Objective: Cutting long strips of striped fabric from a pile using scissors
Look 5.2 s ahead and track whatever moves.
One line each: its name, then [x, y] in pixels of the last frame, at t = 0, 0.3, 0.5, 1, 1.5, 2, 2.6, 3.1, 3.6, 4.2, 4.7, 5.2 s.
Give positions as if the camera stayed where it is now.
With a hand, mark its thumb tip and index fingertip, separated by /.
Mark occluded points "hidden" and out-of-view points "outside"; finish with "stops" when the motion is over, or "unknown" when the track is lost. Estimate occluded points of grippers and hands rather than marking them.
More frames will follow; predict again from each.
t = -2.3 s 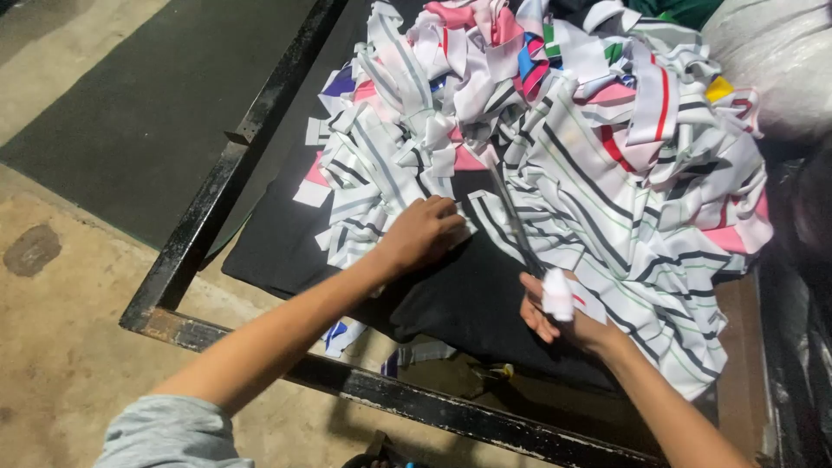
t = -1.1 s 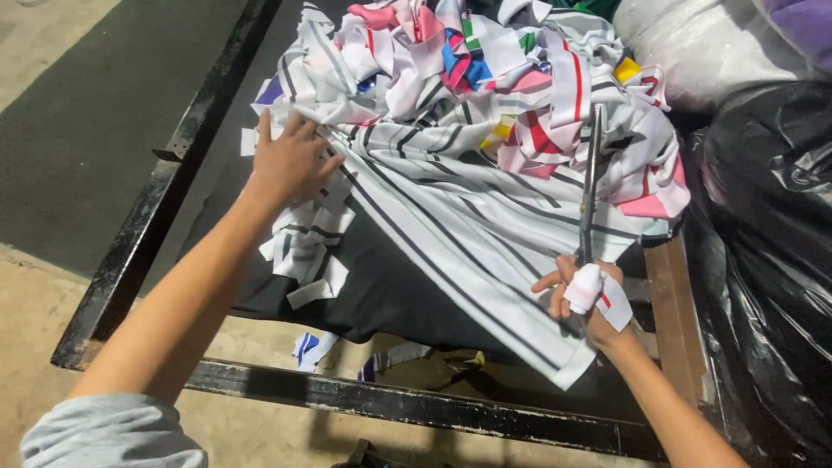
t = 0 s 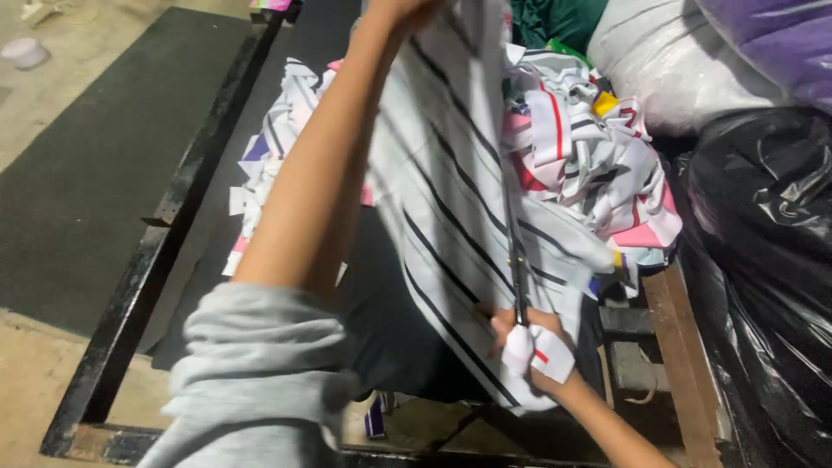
large black-handled scissors: [519, 279] [540, 275] [556, 265] [524, 273] [538, 248] [580, 247] [556, 258] [474, 301] [528, 289] [494, 364] hidden hidden
white fabric piece with black and green stripes: [455, 195] [481, 181] [478, 192] [457, 206] [453, 209] [454, 210] [475, 205] [490, 190] [470, 194] [456, 221] [440, 225] [428, 246]
right hand: [497, 323]/[485, 315] [491, 318]/[504, 329] [493, 319]/[502, 316] [491, 323]/[496, 324] [510, 279]/[514, 272] [541, 305]/[551, 318] [535, 306]/[530, 288] [463, 323]/[467, 338] [528, 332]/[505, 366] [518, 403]/[515, 461] unknown

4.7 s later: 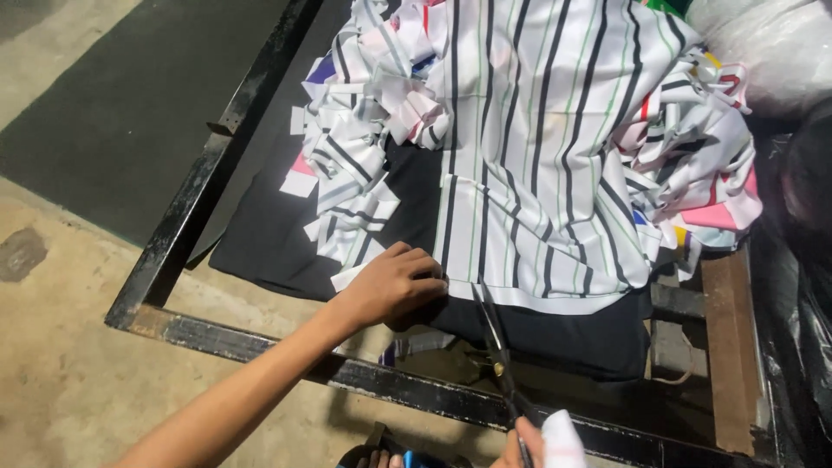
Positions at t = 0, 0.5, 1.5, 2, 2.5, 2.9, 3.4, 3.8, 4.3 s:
large black-handled scissors: hidden hidden [475, 374] [473, 378] [472, 367] [472, 364] [470, 363] [471, 356] [472, 354]
white fabric piece with black and green stripes: [539, 143] [529, 152] [534, 151] [530, 151] stops

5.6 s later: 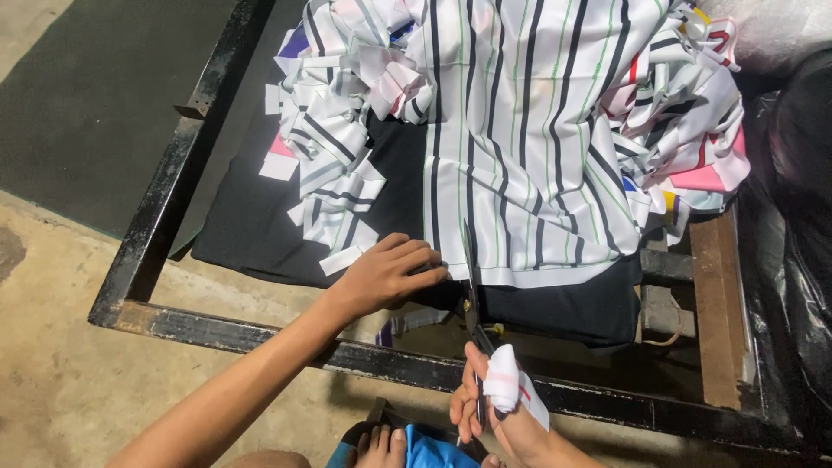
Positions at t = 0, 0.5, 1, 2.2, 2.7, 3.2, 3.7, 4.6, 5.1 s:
large black-handled scissors: [473, 317] [474, 309] [472, 304] [471, 300] [470, 298] [470, 291] stops
left hand: [427, 262]/[441, 272] [428, 261]/[441, 273] [431, 265]/[438, 266] [446, 262]/[434, 202] stops
right hand: [469, 345]/[472, 392] [466, 338]/[472, 385] [468, 334]/[473, 378] [463, 332]/[473, 381] [456, 325]/[475, 385] [460, 324]/[470, 373] [465, 318]/[475, 364] [458, 315]/[473, 367] [468, 319]/[473, 367]

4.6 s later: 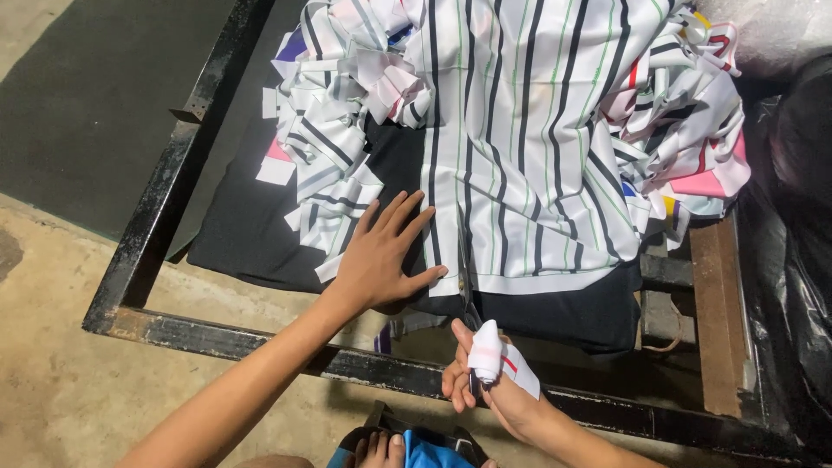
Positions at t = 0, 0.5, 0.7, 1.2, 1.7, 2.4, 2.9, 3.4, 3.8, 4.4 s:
large black-handled scissors: [467, 294] [469, 292] [481, 330] [515, 176] [566, 200] [527, 343] [527, 341] [506, 319] [500, 308] [495, 295]
left hand: [444, 270]/[432, 208] [444, 269]/[432, 206] [441, 264]/[419, 199] [488, 300]/[500, 253] [474, 252]/[480, 213] [487, 256]/[469, 197] [477, 260]/[469, 190] [477, 262]/[459, 181] stops
right hand: [456, 323]/[471, 376] [466, 328]/[471, 376] [509, 371]/[489, 420] [520, 208]/[512, 247] [566, 237]/[563, 274] [557, 372]/[558, 412] [565, 384]/[571, 423] [535, 365]/[524, 410] [515, 358]/[508, 395] [493, 339]/[508, 386]

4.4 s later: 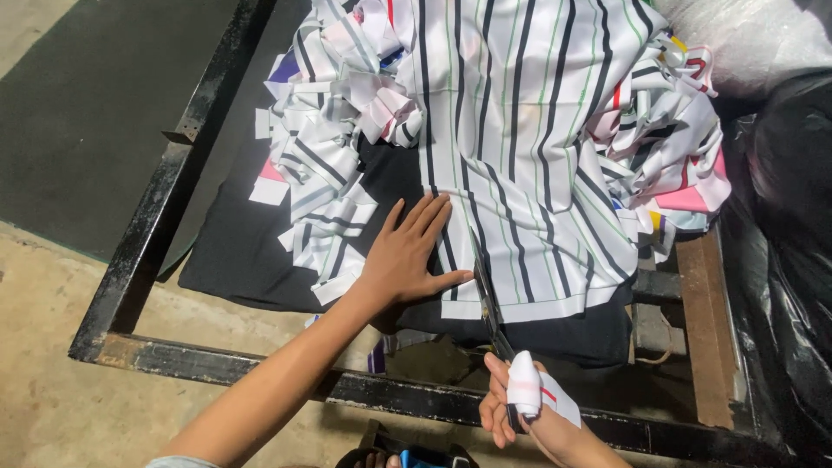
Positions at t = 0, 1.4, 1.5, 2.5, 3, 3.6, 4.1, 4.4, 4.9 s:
right hand: [489, 357]/[505, 403] [495, 352]/[495, 394] [496, 352]/[494, 395] [502, 349]/[494, 396] [502, 352]/[495, 393] [496, 348]/[500, 393] [486, 341]/[497, 391] [487, 338]/[498, 386] [478, 336]/[498, 384]

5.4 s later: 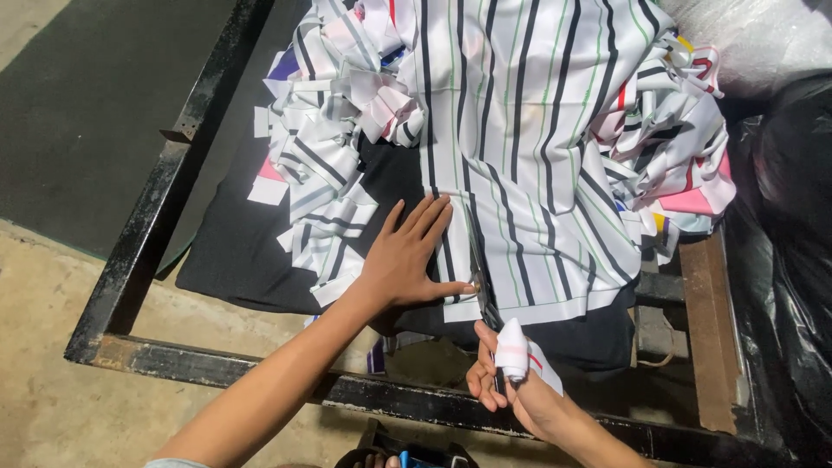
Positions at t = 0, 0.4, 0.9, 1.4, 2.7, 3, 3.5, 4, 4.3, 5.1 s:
large black-handled scissors: [484, 289] [483, 281] [480, 272] [524, 273] [554, 207] [554, 205] [552, 206] [552, 208] [550, 208] [542, 305]
left hand: [472, 291]/[451, 203] [471, 292]/[451, 203] [471, 290]/[450, 202] [465, 269]/[431, 228] [441, 264]/[456, 221] [428, 234]/[441, 204] [460, 270]/[465, 232] [460, 279]/[456, 215] [460, 282]/[452, 209] [461, 264]/[448, 201]
right hand: [480, 325]/[493, 372] [481, 326]/[483, 346] [475, 307]/[482, 351] [556, 341]/[553, 382] [538, 255]/[544, 283] [536, 257]/[542, 285] [537, 261]/[543, 285] [534, 259]/[543, 281] [536, 254]/[544, 281] [572, 349]/[568, 390]

